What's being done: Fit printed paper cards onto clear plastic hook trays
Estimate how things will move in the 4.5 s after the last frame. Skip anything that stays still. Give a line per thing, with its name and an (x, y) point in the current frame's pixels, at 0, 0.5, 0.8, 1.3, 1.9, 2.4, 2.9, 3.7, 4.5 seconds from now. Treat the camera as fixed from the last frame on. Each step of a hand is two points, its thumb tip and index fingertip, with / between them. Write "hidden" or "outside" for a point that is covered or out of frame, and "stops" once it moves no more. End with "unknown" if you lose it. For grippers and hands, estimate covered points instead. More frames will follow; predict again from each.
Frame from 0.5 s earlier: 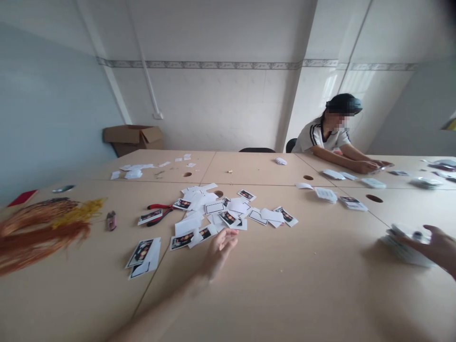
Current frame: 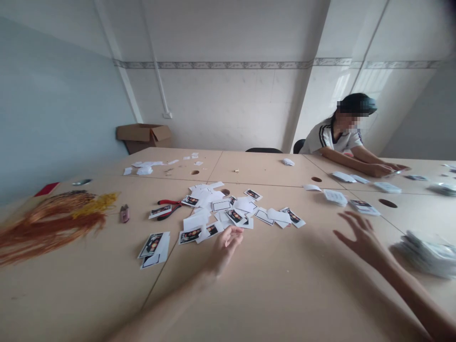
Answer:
right hand: (336, 231)/(338, 213) (313, 240)/(306, 231) (257, 240)/(246, 233) (251, 239)/(240, 233) (251, 242)/(239, 235) (247, 240)/(238, 233) (246, 241)/(237, 232) stops

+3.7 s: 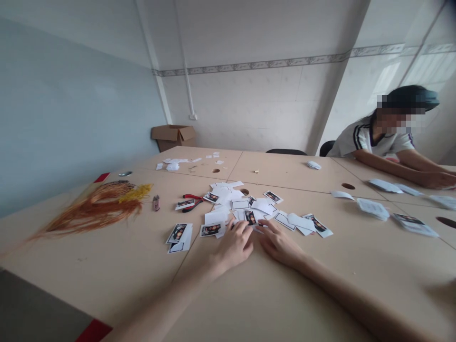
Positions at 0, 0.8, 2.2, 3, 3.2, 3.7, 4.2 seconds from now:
printed paper card: (250, 218) (248, 218) (252, 223) (256, 221) (256, 220) (259, 208) (246, 216)
left hand: (251, 241)/(257, 231) (250, 239)/(254, 231) (245, 229)/(245, 215) (245, 228)/(246, 213) (244, 229)/(245, 211) (244, 234)/(246, 227) (244, 220)/(235, 203)
right hand: (267, 241)/(254, 228) (264, 241)/(253, 230) (264, 240)/(255, 236) (267, 236)/(258, 230) (269, 236)/(258, 228) (273, 233)/(263, 215) (267, 241)/(253, 226)

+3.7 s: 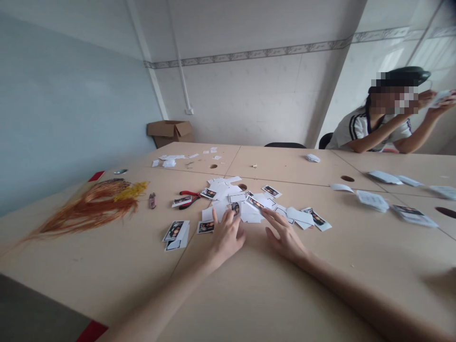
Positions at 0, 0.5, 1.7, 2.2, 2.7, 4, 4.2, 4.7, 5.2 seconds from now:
printed paper card: (256, 203) (242, 212) (241, 218) (243, 218) (243, 217) (242, 216) (240, 215) (235, 225) (235, 225)
left hand: (242, 231)/(244, 223) (241, 217)/(231, 199) (245, 224)/(243, 209) (244, 224)/(244, 211) (245, 224)/(245, 210) (238, 215)/(245, 212) (237, 218)/(246, 212) (203, 204)/(201, 200) (196, 208)/(192, 205)
right hand: (270, 228)/(260, 211) (265, 236)/(250, 222) (266, 239)/(249, 225) (265, 239)/(249, 226) (266, 238)/(252, 222) (266, 238)/(252, 224) (266, 238)/(251, 226) (267, 239)/(251, 228) (266, 239)/(252, 232)

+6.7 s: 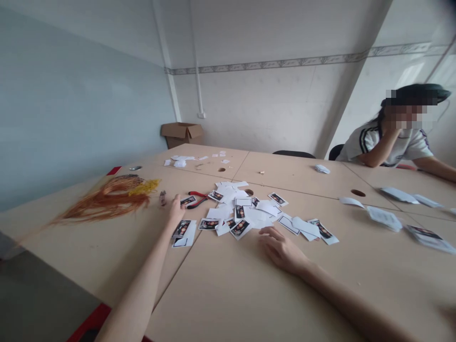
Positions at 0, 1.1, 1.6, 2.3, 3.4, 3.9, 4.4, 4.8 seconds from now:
printed paper card: (240, 229) (240, 229) (240, 229) (240, 229) (253, 233) (252, 235) stops
printed paper card: (187, 200) (247, 223) (253, 222) (251, 226) (248, 224) (246, 226) (245, 227) (243, 223)
left hand: (183, 205)/(183, 197) (250, 233)/(258, 232) (250, 234)/(258, 234) (253, 232)/(251, 231) (250, 230)/(251, 232) (250, 232)/(254, 230) (249, 232)/(252, 235) (251, 232)/(251, 235)
right hand: (267, 245)/(260, 245) (271, 244)/(257, 227) (272, 244)/(257, 231) (271, 248)/(252, 236) stops

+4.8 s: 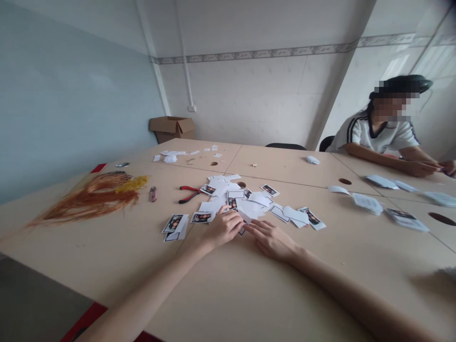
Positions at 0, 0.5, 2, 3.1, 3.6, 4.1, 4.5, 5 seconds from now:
printed paper card: (242, 229) (242, 217) (249, 227) (252, 231) (250, 234) (246, 239) (249, 239) (247, 231)
left hand: (242, 223)/(243, 227) (236, 212)/(237, 204) (246, 231)/(246, 212) (249, 236)/(255, 221) (246, 236)/(252, 219) (243, 234)/(251, 221) (253, 239)/(253, 219) (252, 238)/(252, 223)
right hand: (258, 239)/(243, 228) (260, 236)/(247, 221) (261, 230)/(259, 232) (262, 231)/(255, 223) (261, 233)/(254, 227) (258, 239)/(255, 231) (259, 237)/(257, 231) (259, 234)/(251, 223)

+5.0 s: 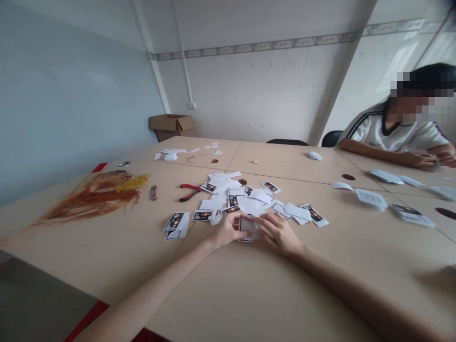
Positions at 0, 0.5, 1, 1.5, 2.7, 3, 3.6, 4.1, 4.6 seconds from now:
printed paper card: (247, 229) (246, 226) (246, 225) (246, 223) (245, 218) (245, 214) (244, 214) (235, 211) (208, 191)
clear plastic hook tray: (254, 226) (254, 225) (255, 226) (256, 224) (259, 220) (260, 218) (262, 215) (269, 208) (267, 206)
left hand: (252, 235)/(253, 221) (251, 232)/(249, 219) (251, 230)/(250, 218) (251, 228)/(251, 217) (250, 223)/(248, 211) (249, 221)/(247, 209) (245, 218)/(243, 207) (236, 214)/(238, 203) (213, 197)/(210, 186)
right hand: (260, 231)/(251, 220) (262, 228)/(253, 219) (263, 226)/(254, 217) (265, 224)/(256, 216) (267, 221)/(259, 212) (267, 220)/(260, 211) (269, 216)/(263, 207) (273, 209)/(269, 202) (270, 210)/(265, 203)

